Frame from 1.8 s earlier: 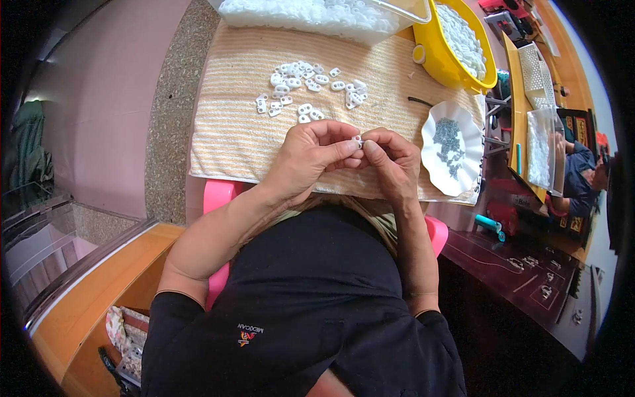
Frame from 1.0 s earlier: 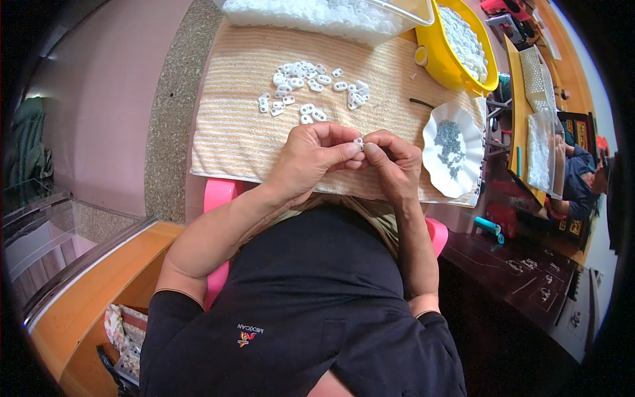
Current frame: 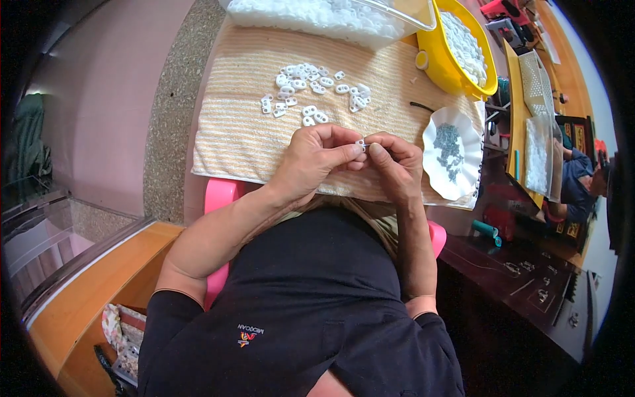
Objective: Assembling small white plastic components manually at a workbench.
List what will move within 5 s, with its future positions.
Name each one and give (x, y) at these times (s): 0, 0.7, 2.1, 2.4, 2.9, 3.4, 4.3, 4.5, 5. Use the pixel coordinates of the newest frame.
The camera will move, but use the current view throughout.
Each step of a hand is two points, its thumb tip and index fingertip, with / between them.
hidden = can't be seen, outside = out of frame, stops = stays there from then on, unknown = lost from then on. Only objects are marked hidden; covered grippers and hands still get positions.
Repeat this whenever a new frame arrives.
small white plastic slotted insert: (360, 145) (360, 146) (355, 136) stops
left hand: (359, 147)/(360, 143) (358, 147)/(358, 141) (350, 135)/(351, 131) stops
right hand: (372, 147)/(365, 143) (373, 147)/(368, 144) (374, 128)/(372, 117) (371, 134)/(366, 123) (374, 137)/(373, 128) (380, 137)/(379, 129) (365, 139)/(368, 131) (365, 141)/(366, 132) (367, 147)/(362, 135)

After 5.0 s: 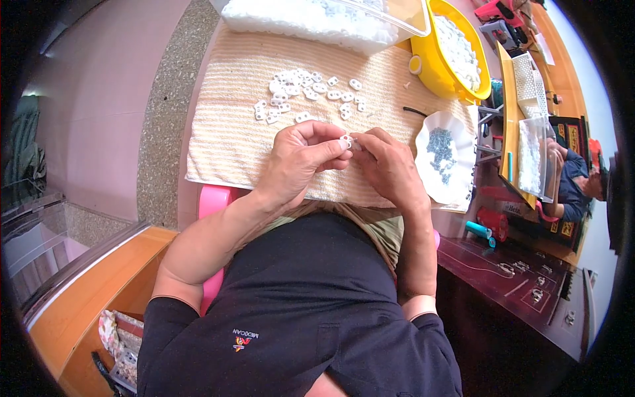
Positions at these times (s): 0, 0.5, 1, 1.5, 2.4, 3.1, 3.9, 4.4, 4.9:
left hand: (341, 142)/(342, 135) (341, 143)/(343, 136) (341, 144)/(343, 137) (344, 147)/(345, 142) (344, 148)/(344, 143) (345, 150)/(345, 144) stops

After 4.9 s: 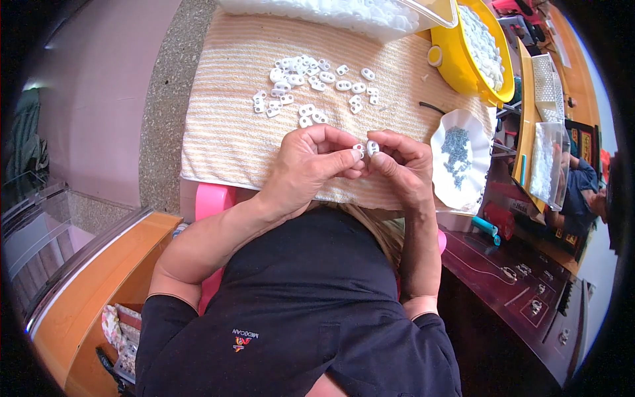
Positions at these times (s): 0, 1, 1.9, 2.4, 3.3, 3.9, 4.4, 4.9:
small white plastic slotted insert: (358, 151) (358, 150) (361, 151) (362, 152) (367, 157) (369, 165) (372, 164) (494, 85)
white oval two-hole plastic housing: (373, 148) (373, 148) (368, 151) (370, 152) (373, 157) (373, 166) (375, 165) (496, 83)
left hand: (355, 151)/(357, 146) (355, 150)/(356, 144) (356, 154)/(357, 145) (357, 153)/(358, 147) (363, 156)/(363, 153) (364, 163)/(359, 166) (362, 161)/(360, 161) (363, 158)/(363, 158)
right hand: (373, 155)/(367, 137) (372, 155)/(369, 136) (369, 161)/(366, 138) (370, 161)/(366, 137) (374, 168)/(366, 144) (369, 175)/(367, 154) (373, 176)/(373, 164) (495, 82)/(497, 76)

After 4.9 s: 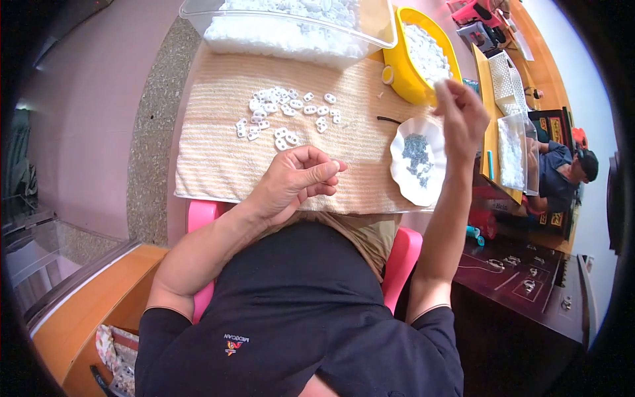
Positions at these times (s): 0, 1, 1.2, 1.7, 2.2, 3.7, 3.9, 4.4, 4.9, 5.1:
small white plastic slotted insert: (336, 119) (336, 119) (336, 119) (336, 119) hidden hidden hidden (329, 156) stops
left hand: (330, 165)/(330, 166) (315, 143)/(313, 144) (314, 143)/(312, 144) (315, 144)/(311, 145) (317, 144)/(314, 148) (324, 153)/(322, 148) (325, 157)/(323, 152) (324, 156)/(327, 149) stops
right hand: (438, 84)/(441, 80) (347, 128)/(348, 127) (350, 130)/(351, 127) (349, 126)/(345, 116) (347, 126)/(343, 121) (334, 154)/(332, 146) (334, 160)/(333, 153) (338, 157)/(333, 150) (339, 154)/(336, 156) (336, 155)/(335, 158)

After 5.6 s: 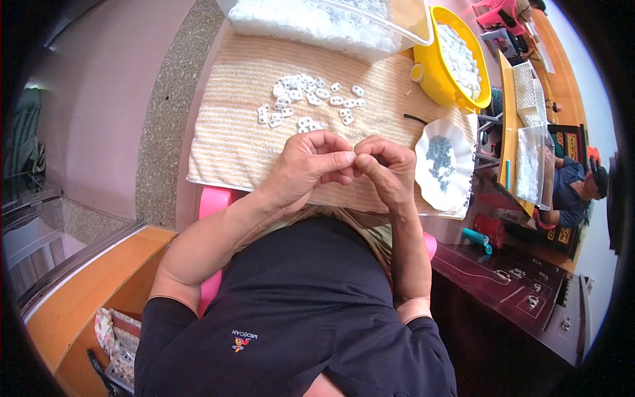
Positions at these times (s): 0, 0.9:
right hand: (358, 156)/(356, 157) (362, 149)/(357, 143)

